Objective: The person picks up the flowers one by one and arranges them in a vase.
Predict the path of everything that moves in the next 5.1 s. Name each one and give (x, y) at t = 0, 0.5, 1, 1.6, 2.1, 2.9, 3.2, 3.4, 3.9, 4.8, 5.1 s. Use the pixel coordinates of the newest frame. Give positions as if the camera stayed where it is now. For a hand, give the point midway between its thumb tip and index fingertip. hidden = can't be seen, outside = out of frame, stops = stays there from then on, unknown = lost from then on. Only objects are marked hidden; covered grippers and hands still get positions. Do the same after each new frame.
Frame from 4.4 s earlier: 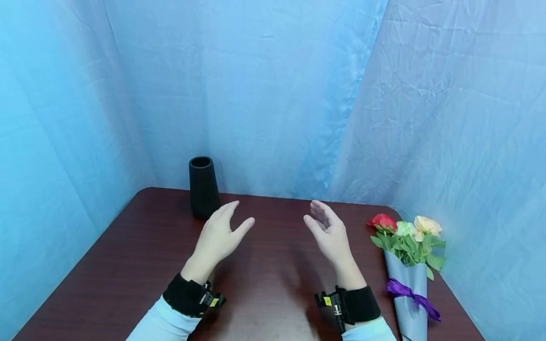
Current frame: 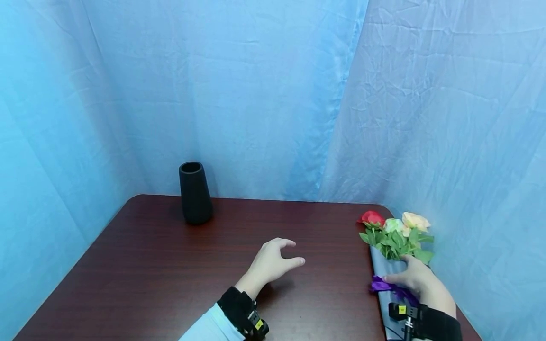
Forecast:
rose bouquet in gray-blue wrapping: (392, 268) (392, 268) (379, 265) (363, 262) stops
purple satin ribbon: (395, 290) (395, 290) (382, 286) (367, 284) (366, 283) (367, 284) (367, 284) (360, 283) stops
left hand: (301, 251) (309, 250) (303, 250) (298, 248) (308, 245) (321, 248) (324, 249) (321, 249) (328, 248) (338, 250) (340, 249)
right hand: (392, 265) (391, 266) (378, 263) (364, 260) (366, 260) unknown

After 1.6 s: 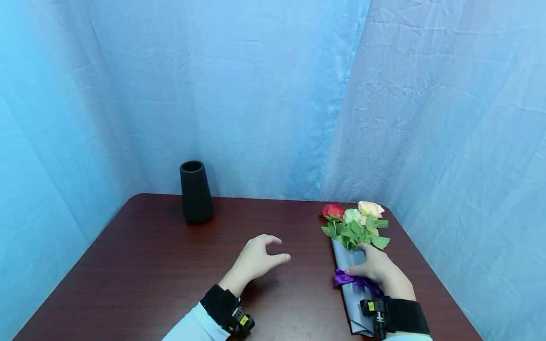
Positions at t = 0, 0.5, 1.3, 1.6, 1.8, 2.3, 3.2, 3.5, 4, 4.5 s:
left hand: (286, 248) (297, 245) (309, 247) (312, 248) (309, 248) (316, 247) (327, 248) (328, 247) (327, 244) (327, 236)

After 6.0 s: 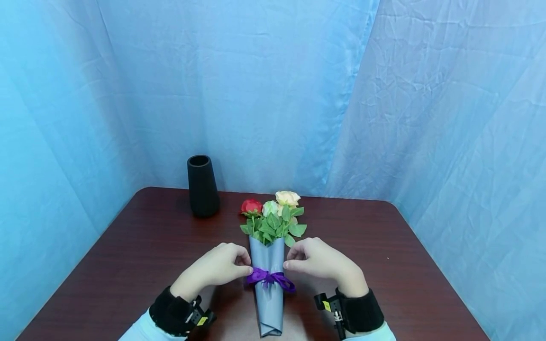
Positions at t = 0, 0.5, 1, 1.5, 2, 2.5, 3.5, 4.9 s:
left hand: (252, 269) (253, 273) (254, 276) (254, 281) (255, 280) (256, 282) (255, 270) (254, 268)
right hand: (287, 265) (281, 278) (276, 283) (275, 278) (277, 273) (281, 273) (279, 272) (285, 270)

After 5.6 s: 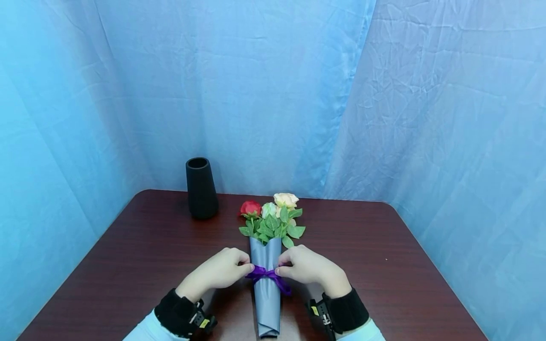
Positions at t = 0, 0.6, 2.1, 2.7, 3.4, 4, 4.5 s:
left hand: (250, 270) (248, 270) (245, 269) (243, 267) (242, 265) (239, 263) (237, 262)
right hand: (283, 272) (283, 272) (287, 270) (290, 269) (292, 267) (297, 266) (301, 265)

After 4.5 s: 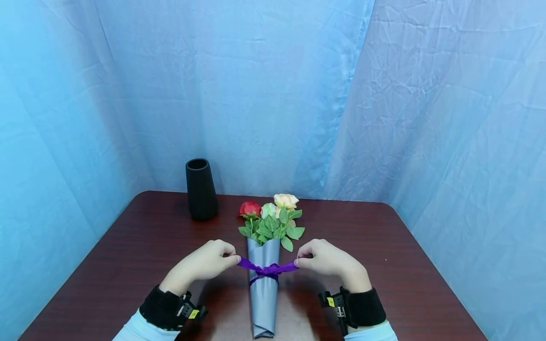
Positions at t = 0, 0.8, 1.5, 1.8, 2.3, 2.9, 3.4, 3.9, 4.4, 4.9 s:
left hand: (236, 262) (232, 262) (225, 258) (223, 256) (218, 253) (208, 247) (196, 245) (190, 246) (192, 238) (201, 228)
right hand: (299, 265) (305, 264) (309, 263) (311, 263) (313, 261) (323, 258) (332, 257) (332, 264) (333, 251) (325, 235)

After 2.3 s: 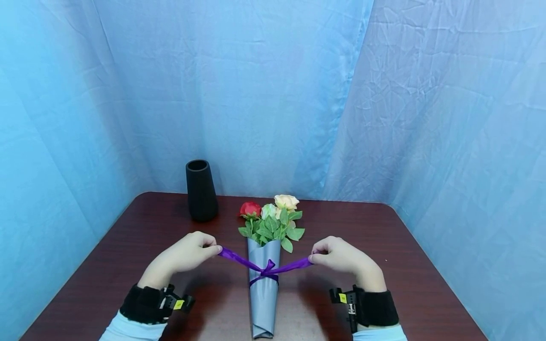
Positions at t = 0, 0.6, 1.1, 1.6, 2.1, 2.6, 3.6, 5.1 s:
left hand: (219, 253) (209, 247) (197, 245) (191, 246) (193, 238) (202, 228) (243, 253) (258, 280)
right hand: (314, 261) (323, 258) (332, 257) (332, 265) (333, 252) (326, 235) (285, 257) (276, 280)

